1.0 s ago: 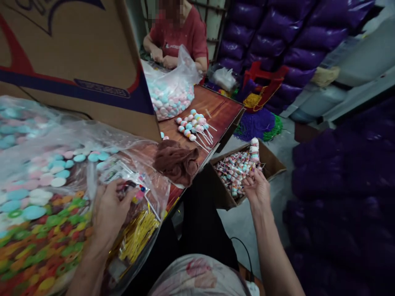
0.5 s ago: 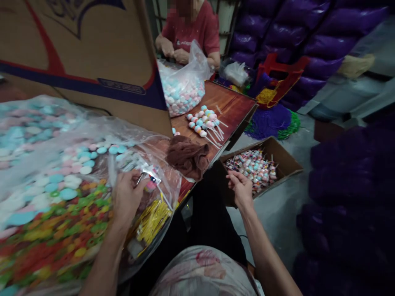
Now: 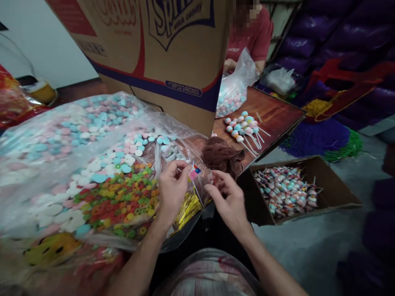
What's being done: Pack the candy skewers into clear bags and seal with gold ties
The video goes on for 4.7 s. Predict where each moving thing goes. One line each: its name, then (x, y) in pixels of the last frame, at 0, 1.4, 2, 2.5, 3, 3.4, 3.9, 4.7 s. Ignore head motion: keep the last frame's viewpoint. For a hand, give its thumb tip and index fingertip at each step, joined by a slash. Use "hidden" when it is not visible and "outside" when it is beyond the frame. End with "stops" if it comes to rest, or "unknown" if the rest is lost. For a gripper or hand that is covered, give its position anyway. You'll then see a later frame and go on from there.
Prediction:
pastel candy skewer with white end: (235, 134) (234, 133) (221, 158) (216, 174) (208, 177) (204, 175) (197, 180) (189, 175)
clear printed candy bag: (193, 172) (188, 161) (184, 161) (186, 170) (192, 173) (192, 171) (190, 177) (185, 172)
left hand: (190, 167)/(188, 167) (173, 160)/(171, 162) (167, 159)/(170, 162) (172, 162)/(172, 160) (176, 164)/(174, 163) (176, 166)/(177, 167) (183, 163)/(185, 166) (195, 170)/(199, 175)
right hand: (208, 185)/(210, 174) (242, 143)/(242, 143) (238, 170)/(236, 171) (239, 181)/(235, 183) (227, 185)/(222, 187) (224, 185)/(218, 188) (215, 192)/(210, 195) (209, 197)/(210, 208)

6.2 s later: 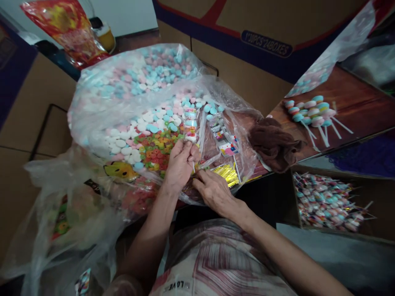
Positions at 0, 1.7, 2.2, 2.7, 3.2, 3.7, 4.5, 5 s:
pastel candy skewer with white end: (191, 126) (224, 131) (231, 135) (240, 137) (240, 135) (236, 133) (245, 141) (247, 134)
clear printed candy bag: (191, 124) (224, 129) (231, 133) (240, 135) (241, 134) (237, 131) (245, 139) (247, 132)
gold twist tie: (196, 171) (211, 143) (217, 147) (230, 154) (232, 153) (235, 158) (243, 154) (253, 156)
left hand: (195, 140)/(190, 146) (221, 146)/(217, 147) (223, 147)/(218, 153) (234, 149)/(228, 154) (233, 150)/(231, 154) (237, 149)/(232, 154) (239, 147)/(242, 161) (256, 153)/(254, 152)
right hand: (196, 184)/(195, 187) (226, 149)/(227, 149) (227, 152)/(227, 154) (233, 152)/(232, 152) (236, 152)/(234, 155) (239, 156)/(232, 155) (251, 153)/(248, 157) (261, 162)/(252, 160)

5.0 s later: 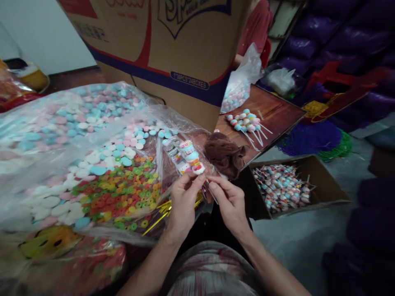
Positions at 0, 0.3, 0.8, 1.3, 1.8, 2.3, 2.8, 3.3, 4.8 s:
pastel candy skewer with white end: (193, 159) (249, 160) hidden hidden hidden hidden hidden hidden hidden
clear printed candy bag: (193, 157) (250, 158) hidden hidden hidden hidden hidden hidden hidden
gold twist tie: (203, 178) (251, 177) hidden hidden hidden hidden hidden hidden hidden
pastel candy skewer with blue end: (235, 123) (235, 123) (235, 123) (235, 123) (235, 123) (235, 123) (235, 123) (235, 123) (212, 161)
clear printed candy bag: hidden (186, 157) (183, 159) (181, 162) (179, 165) (182, 162) (182, 165) (187, 159) (178, 163)
left hand: (203, 175)/(204, 173) (222, 185)/(223, 189) (182, 166)/(183, 165) (179, 159)/(179, 161) (179, 166)/(179, 171) (183, 162)/(183, 165) (175, 161)/(172, 165) (172, 154)/(168, 156) (161, 155)/(163, 159)
right hand: (210, 183)/(204, 182) (256, 184)/(251, 187) (248, 181)/(245, 180) (203, 183)/(201, 185) (196, 167)/(195, 173) (192, 171)/(194, 173) (199, 164)/(206, 178) (232, 135)/(229, 140) (240, 167)/(237, 170)

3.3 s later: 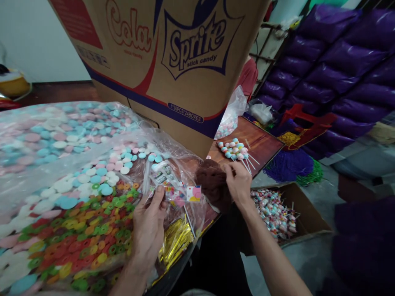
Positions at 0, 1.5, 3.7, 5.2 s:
pastel candy skewer with blue end: (225, 150) (206, 195) (199, 210) (198, 204)
clear printed candy bag: (181, 194) (170, 197) hidden (171, 198)
left hand: (165, 187)/(160, 187) (153, 187)/(154, 190) unknown
right hand: (226, 166)/(223, 170) (235, 204)/(233, 207) (227, 210)/(227, 217) (226, 220)/(224, 225)

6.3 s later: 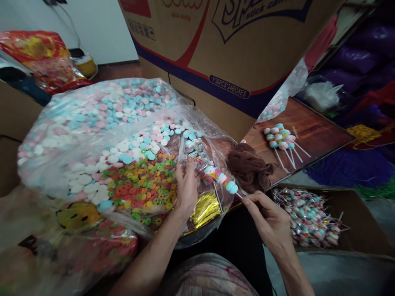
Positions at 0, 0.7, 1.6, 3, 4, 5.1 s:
pastel candy skewer with blue end: (222, 178) (210, 178) (207, 181) (205, 163) (202, 167) (173, 151)
clear printed candy bag: (210, 173) (203, 166) (203, 172) (204, 160) (201, 164) (173, 149)
left hand: (193, 157)/(194, 158) (208, 161)/(213, 169) (195, 158)/(210, 166) (219, 169)/(217, 171) (215, 184)/(219, 182) (177, 168)/(171, 171)
right hand: (245, 200)/(245, 207) (223, 200)/(220, 207) (225, 207)/(223, 211) (218, 192)/(213, 189) (214, 185)/(213, 201) (187, 215)/(180, 214)

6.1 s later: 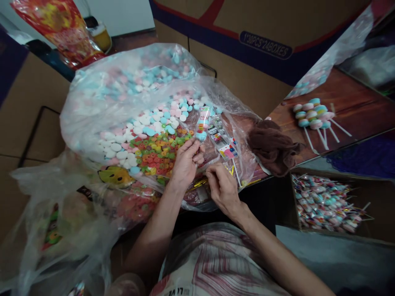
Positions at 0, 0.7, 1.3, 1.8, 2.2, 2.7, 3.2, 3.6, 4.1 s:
pastel candy skewer with blue end: (203, 125) (226, 133) (243, 138) (254, 144) (250, 136) (259, 139) (260, 137) (266, 151) hidden
clear printed candy bag: (204, 123) (227, 130) (245, 137) (256, 142) (251, 134) (260, 138) (260, 135) (266, 149) hidden
gold twist tie: (201, 183) (222, 150) (227, 150) (243, 160) (241, 152) (247, 160) (261, 168) (271, 175) hidden
left hand: (204, 142)/(199, 144) (223, 150)/(215, 147) (234, 149)/(227, 158) (246, 159)/(244, 163) (243, 154)/(235, 153) (250, 148)/(252, 151) (263, 161)/(261, 162) (278, 173)/(271, 172) (220, 151)/(219, 153)
right hand: (210, 174)/(205, 176) (230, 150)/(233, 153) (236, 156)/(236, 160) (247, 160)/(242, 155) (254, 159)/(241, 155) (259, 157)/(254, 165) (271, 163)/(263, 169) (268, 182)/(262, 180) (333, 180)/(328, 180)

